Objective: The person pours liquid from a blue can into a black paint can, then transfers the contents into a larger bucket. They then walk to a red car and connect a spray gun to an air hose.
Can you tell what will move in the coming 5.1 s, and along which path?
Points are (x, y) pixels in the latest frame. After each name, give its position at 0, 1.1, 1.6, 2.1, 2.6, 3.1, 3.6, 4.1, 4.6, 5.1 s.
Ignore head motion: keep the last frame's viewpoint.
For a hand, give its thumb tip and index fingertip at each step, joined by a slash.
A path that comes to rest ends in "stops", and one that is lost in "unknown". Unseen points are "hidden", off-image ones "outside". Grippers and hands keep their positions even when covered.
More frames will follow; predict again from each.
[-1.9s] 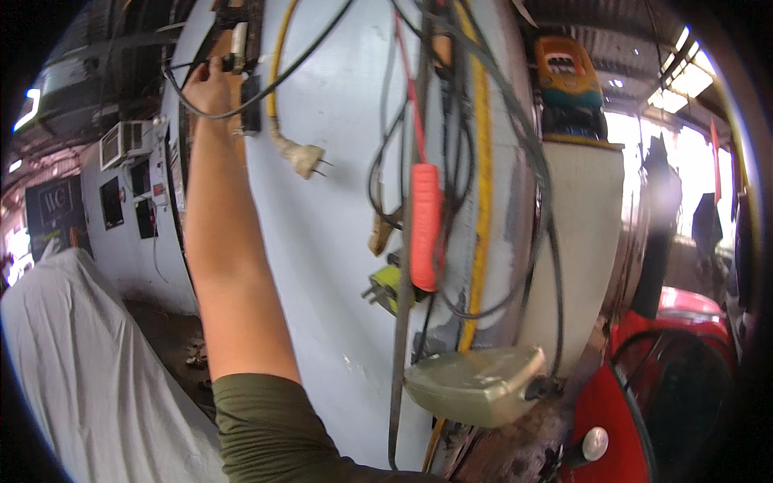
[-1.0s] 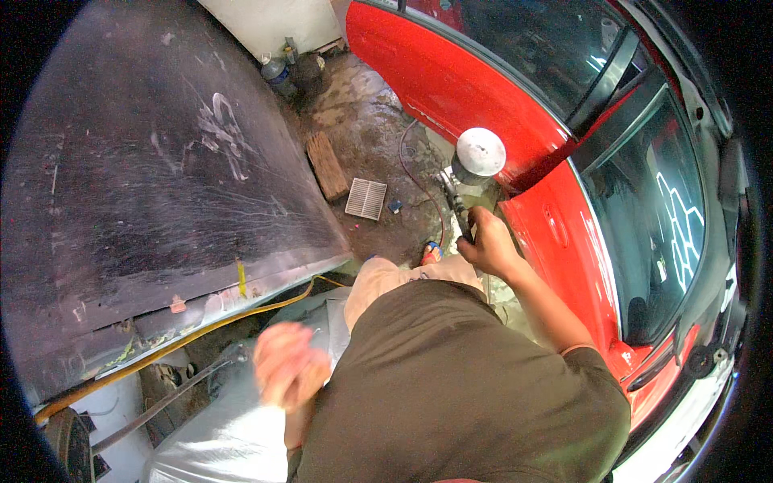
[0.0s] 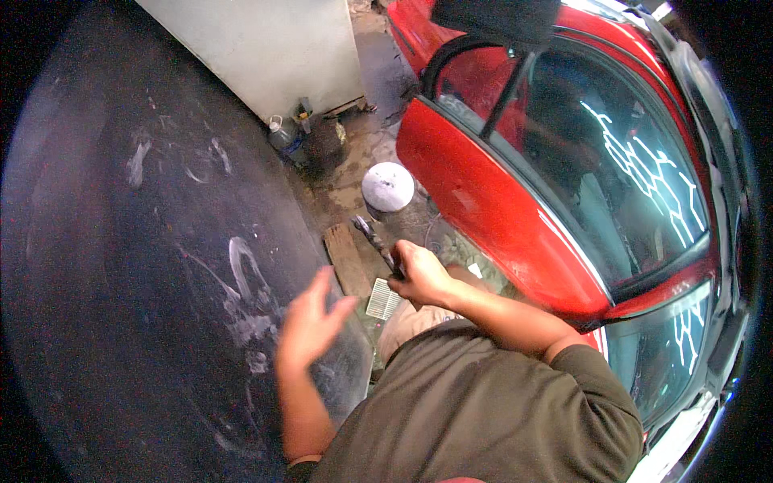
metal spray gun with cup: (382, 211) (346, 55) (381, 48) (448, 91) (475, 122) (436, 151) (421, 159) (445, 150) (431, 136) (432, 134)
red air hose: (430, 229) (430, 229) (430, 229) (430, 229) (430, 229) (430, 229) (412, 262) (462, 237) (463, 229) (460, 194)
red rear car door: (531, 193) (531, 193) (547, 151) (478, 233) (469, 244) (431, 298) stops
left hand: (354, 302)/(325, 269) (343, 63)/(336, 68) (365, 55)/(365, 52) (418, 87)/(426, 82) (450, 110)/(461, 108) (420, 136)/(436, 135) (413, 143)/(424, 145) (431, 137)/(439, 135) (421, 130)/(426, 124) (422, 128)/(429, 120)
right hand: (392, 280)/(397, 258) (332, 89)/(342, 82) (441, 65)/(449, 70) (358, 131)/(377, 133) (373, 135)/(381, 130) (406, 200)/(406, 204) (428, 277)/(426, 290) (432, 208)/(433, 208) (463, 247)/(474, 252) (438, 168)/(442, 167)

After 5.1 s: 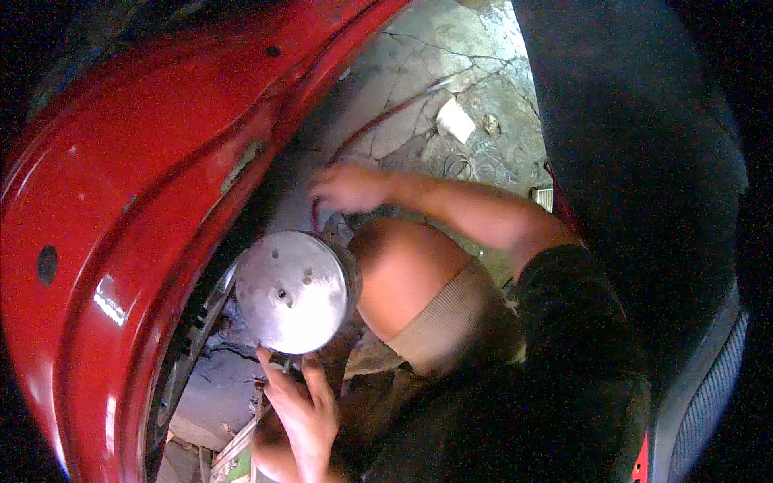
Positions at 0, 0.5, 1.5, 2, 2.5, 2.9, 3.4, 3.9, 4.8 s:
metal spray gun with cup: (294, 309) (282, 335) hidden hidden hidden hidden hidden hidden hidden
red air hose: (356, 135) (362, 67) (482, 379) hidden hidden hidden hidden hidden hidden
left hand: (306, 356)/(263, 339) (299, 379)/(255, 361) unknown
right hand: (323, 206)/(313, 196) (350, 87)/(361, 76) (511, 259)/(500, 206) unknown

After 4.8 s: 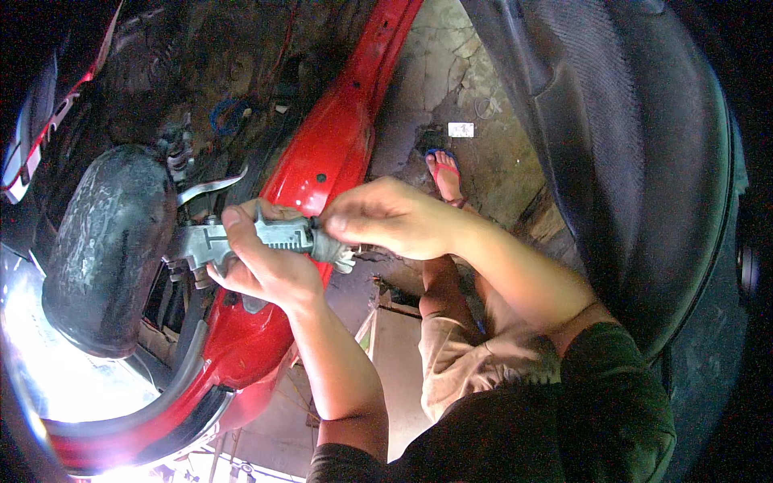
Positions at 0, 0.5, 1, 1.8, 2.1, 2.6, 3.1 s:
metal spray gun with cup: (167, 245) (174, 232) (178, 227) (380, 99) outside outside outside
red air hose: (457, 205) (459, 201) (390, 228) (447, 201) (463, 177) (451, 129) (471, 140)
left hand: (225, 209)/(259, 214) (241, 201)/(269, 212) (240, 191)/(262, 197) (415, 135)/(355, 116) (437, 218)/(402, 183) (418, 314)/(405, 301) (474, 279)/(433, 250)
right hand: (328, 230)/(330, 244) (344, 264)/(329, 220) (363, 249)/(348, 197) (385, 132)/(381, 103) (323, 30)/(353, 29) (325, 20)/(347, 26) (342, 13)/(356, 10)

